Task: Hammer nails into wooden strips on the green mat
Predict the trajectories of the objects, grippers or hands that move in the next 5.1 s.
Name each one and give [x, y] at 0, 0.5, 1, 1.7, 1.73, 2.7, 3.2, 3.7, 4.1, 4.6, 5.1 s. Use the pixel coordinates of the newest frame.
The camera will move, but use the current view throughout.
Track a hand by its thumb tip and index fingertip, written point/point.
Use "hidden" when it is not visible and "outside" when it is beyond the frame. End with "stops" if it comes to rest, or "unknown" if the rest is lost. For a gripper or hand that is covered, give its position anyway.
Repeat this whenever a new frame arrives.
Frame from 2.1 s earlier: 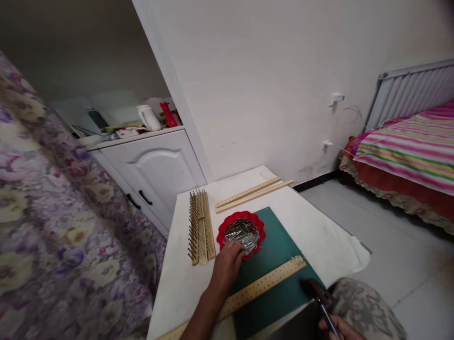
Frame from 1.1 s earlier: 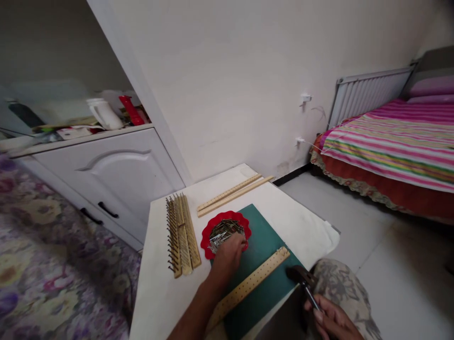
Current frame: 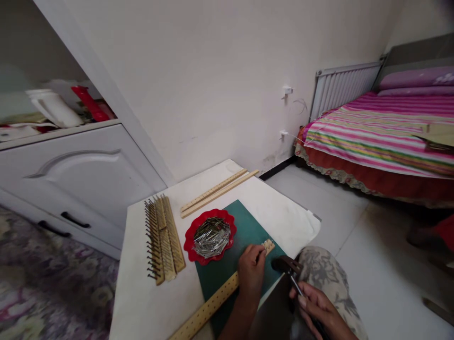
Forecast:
claw hammer: [298, 289] [291, 271] [281, 268] [299, 288] [299, 288] hidden hidden hidden [300, 289] [308, 292] [304, 293]
steel nail: hidden hidden hidden hidden hidden hidden hidden hidden [254, 264] [293, 307] [295, 306]
left hand: [263, 250]/[268, 253] [262, 252]/[268, 254] [261, 253]/[267, 256] [259, 258]/[265, 258] [258, 259]/[264, 259] [218, 245]/[221, 247] [217, 246]/[220, 245] [237, 252]/[241, 246] [253, 256]/[252, 256] [294, 301]/[290, 303] [297, 315]/[297, 321]
right hand: [297, 294]/[292, 299] [288, 277]/[283, 280] [279, 274]/[277, 277] [301, 295]/[298, 304] unknown

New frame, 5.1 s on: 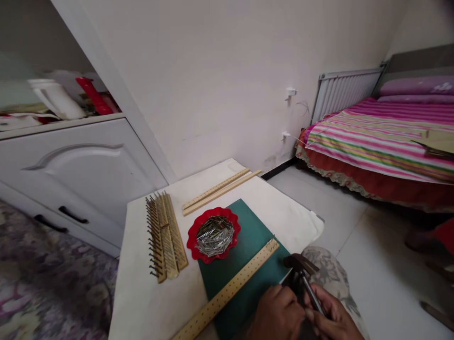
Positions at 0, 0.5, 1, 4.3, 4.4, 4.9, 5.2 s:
claw hammer: [311, 293] [308, 294] [306, 293] hidden [301, 295] [309, 292] [310, 290]
steel nail: [302, 305] [258, 250] [259, 248] hidden hidden hidden hidden
steel nail: hidden hidden hidden hidden [236, 248] [267, 278] [296, 305]
left hand: [304, 315]/[304, 320] [261, 249]/[262, 250] [261, 247]/[263, 248] [220, 248]/[224, 250] [230, 255]/[235, 256] [270, 289]/[275, 294] [287, 306]/[292, 312]

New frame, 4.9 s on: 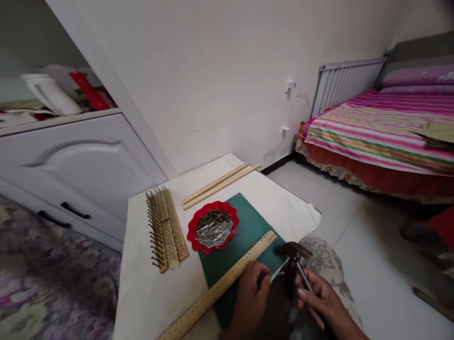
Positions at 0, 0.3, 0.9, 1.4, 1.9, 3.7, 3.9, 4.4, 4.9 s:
claw hammer: [304, 279] [305, 277] [306, 278] [306, 277] [299, 270] hidden hidden hidden [281, 288]
steel nail: [264, 266] [291, 291] [261, 251] [258, 247] [260, 246] hidden hidden hidden hidden
left hand: [267, 276]/[271, 281] [283, 291]/[287, 297] [266, 257]/[268, 260] [262, 243]/[266, 246] [263, 244]/[268, 248] [216, 251]/[222, 251] [211, 247]/[216, 245] [215, 243]/[216, 245] [218, 241]/[223, 241]
right hand: [296, 288]/[296, 287] [297, 286]/[298, 284] [297, 282]/[296, 281] [298, 284]/[297, 283] [297, 273]/[291, 276] unknown

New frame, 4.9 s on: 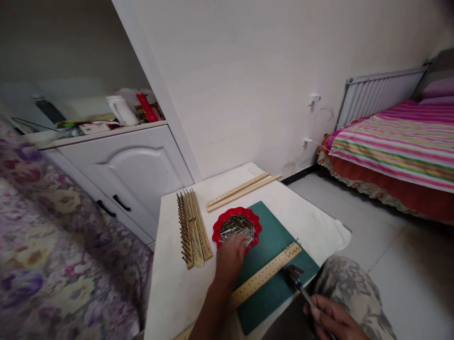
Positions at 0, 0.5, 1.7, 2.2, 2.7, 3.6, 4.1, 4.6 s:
claw hammer: [309, 299] [310, 303] [317, 300] [321, 298] [332, 289] [317, 279] [323, 279] [319, 278]
steel nail: [247, 238] hidden hidden [284, 254] stops
left hand: [244, 241]/[248, 243] [271, 259]/[275, 263] [285, 251]/[284, 258] [290, 252]/[291, 257] [291, 251]/[289, 258] [289, 252]/[289, 255] [290, 253]/[290, 258] [289, 253]/[291, 260]
right hand: [308, 304]/[308, 319] [309, 306]/[308, 318] [315, 298]/[311, 310] [318, 293]/[312, 305] [327, 288]/[325, 298] [310, 274]/[311, 287] [316, 274]/[315, 285] [312, 274]/[312, 286]

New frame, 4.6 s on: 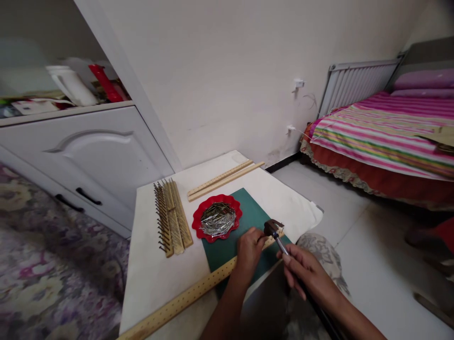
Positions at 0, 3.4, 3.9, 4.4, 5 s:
steel nail: hidden hidden [277, 277] [259, 258] [252, 232]
left hand: [265, 236]/[266, 243] [242, 245]/[245, 248] [276, 278]/[275, 280] [261, 260]/[265, 262] [255, 230]/[258, 232]

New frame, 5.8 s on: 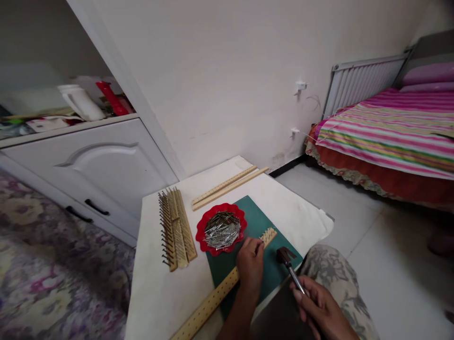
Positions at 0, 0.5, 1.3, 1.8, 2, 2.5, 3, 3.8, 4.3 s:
claw hammer: [297, 282] [281, 262] [286, 285] [285, 291] [284, 291] [283, 290] [291, 280] stops
steel nail: hidden hidden hidden hidden hidden [231, 238] [276, 295] [250, 248] [250, 247]
left hand: [260, 244]/[265, 247] [259, 245]/[265, 250] [253, 254]/[258, 257] [224, 245]/[226, 249] [225, 244]/[227, 247] [225, 241]/[229, 243] [277, 299]/[283, 303] [252, 247]/[255, 251] [253, 245]/[257, 249]
right hand: [292, 287]/[292, 293] [280, 263]/[278, 272] [283, 290]/[287, 305] [283, 296]/[285, 310] unknown

